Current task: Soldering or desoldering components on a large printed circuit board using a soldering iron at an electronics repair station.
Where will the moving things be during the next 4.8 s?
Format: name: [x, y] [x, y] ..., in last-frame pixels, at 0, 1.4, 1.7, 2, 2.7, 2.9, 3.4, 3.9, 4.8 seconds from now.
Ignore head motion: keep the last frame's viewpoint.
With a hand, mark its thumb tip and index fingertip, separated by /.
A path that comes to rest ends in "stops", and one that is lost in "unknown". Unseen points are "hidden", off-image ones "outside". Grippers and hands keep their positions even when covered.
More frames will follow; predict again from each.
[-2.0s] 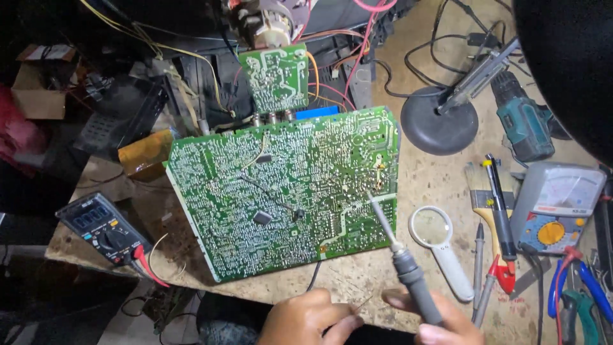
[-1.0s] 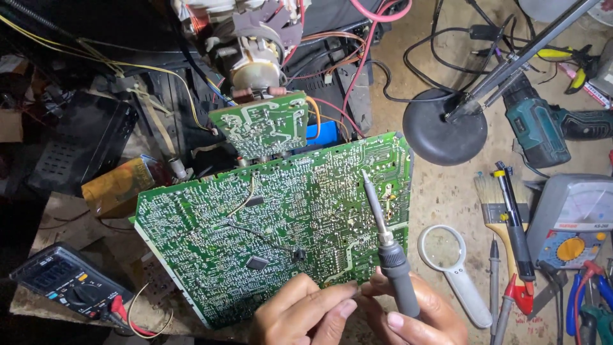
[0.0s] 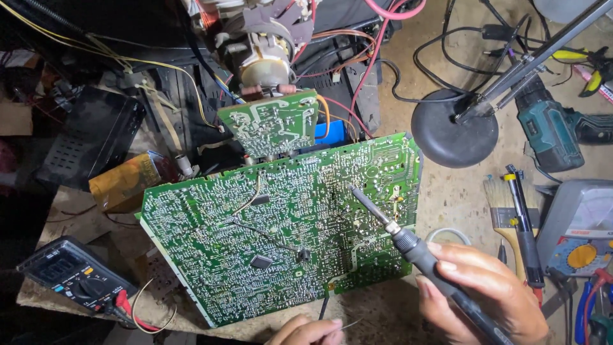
soldering iron with gray handle: [422, 259] outside outside outside outside outside [511, 261] [459, 244] [406, 249]
short piece of solder wire: [350, 325] hidden hidden hidden hidden hidden [267, 306] [307, 207] [323, 178]
right hand: [420, 282]/[442, 261] outside outside outside outside outside [576, 312]/[524, 243] [460, 262]/[483, 237] [398, 267]/[415, 245]

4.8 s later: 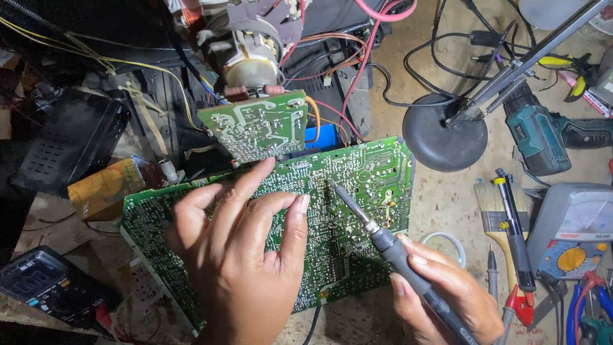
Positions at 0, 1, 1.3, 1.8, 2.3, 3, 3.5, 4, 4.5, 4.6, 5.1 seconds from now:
soldering iron with gray handle: [400, 260] [398, 257] [397, 259] [391, 268] [389, 264] [389, 263] [386, 266] [384, 264] [384, 264] [384, 264] [391, 270]
right hand: [392, 279]/[409, 256] [391, 278]/[406, 253] [389, 278]/[405, 254] [382, 285]/[399, 263] [381, 281]/[397, 261] [380, 282]/[396, 261] [378, 288]/[395, 265] [377, 284]/[394, 263] [377, 284]/[394, 264] [376, 284]/[393, 264] [383, 294]/[403, 273]

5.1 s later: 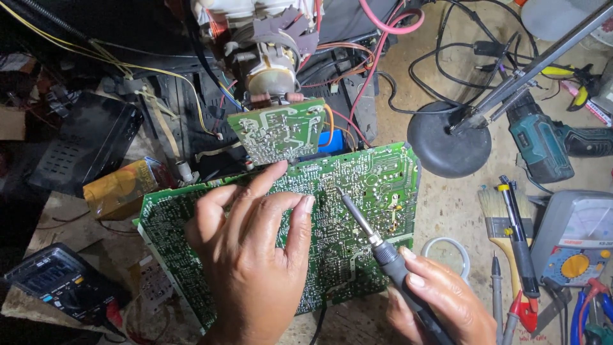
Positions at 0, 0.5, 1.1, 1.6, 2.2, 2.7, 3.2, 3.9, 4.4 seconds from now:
soldering iron with gray handle: [397, 272] [388, 267] [388, 266] [402, 275] [390, 270] [389, 270] [383, 273] [395, 284] [386, 273]
right hand: [389, 296]/[409, 275] [379, 288]/[396, 268] [379, 288]/[398, 267] [393, 299]/[414, 276] [380, 290]/[400, 274] [379, 293]/[400, 274] [375, 303]/[392, 279] [386, 311]/[406, 290] [376, 305]/[398, 282]

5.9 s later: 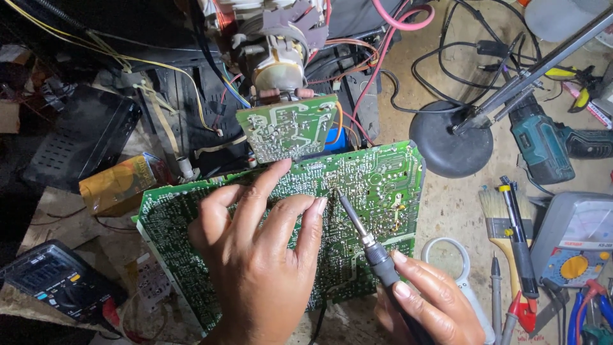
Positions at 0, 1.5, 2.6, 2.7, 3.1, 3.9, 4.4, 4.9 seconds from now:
soldering iron with gray handle: [387, 273] [389, 272] [426, 281] [430, 280] [456, 273] [461, 265] [462, 261] [486, 259]
short piece of solder wire: [329, 194] [332, 192] [331, 198] [331, 199] [318, 250] [346, 337] outside outside
left hand: [320, 198]/[310, 205] [320, 195]/[316, 204] [320, 204]/[313, 209] [323, 202]/[313, 212] [301, 265]/[300, 265] [337, 342]/[338, 344] outside outside
right hand: [378, 305]/[400, 284] [377, 302]/[399, 280] [413, 302]/[444, 292] [419, 301]/[447, 288] [446, 293]/[478, 284] [455, 281]/[482, 273] [458, 276]/[483, 270] [479, 272]/[506, 268]

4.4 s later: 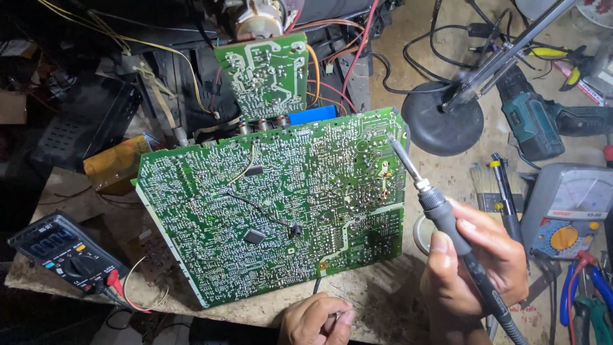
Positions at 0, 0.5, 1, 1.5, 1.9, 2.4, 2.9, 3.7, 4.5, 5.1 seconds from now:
soldering iron with gray handle: [444, 220] [467, 218] [464, 216] [448, 213] [440, 213] [434, 215] [433, 217] [431, 214] [429, 214] [429, 221]
right hand: [441, 235]/[464, 228] [461, 230]/[486, 225] [462, 231]/[484, 224] [444, 230]/[467, 221] [433, 226]/[457, 219] [430, 230]/[451, 221] [426, 233]/[448, 222] [421, 228]/[445, 218] [420, 230]/[445, 220] [423, 240]/[445, 226]

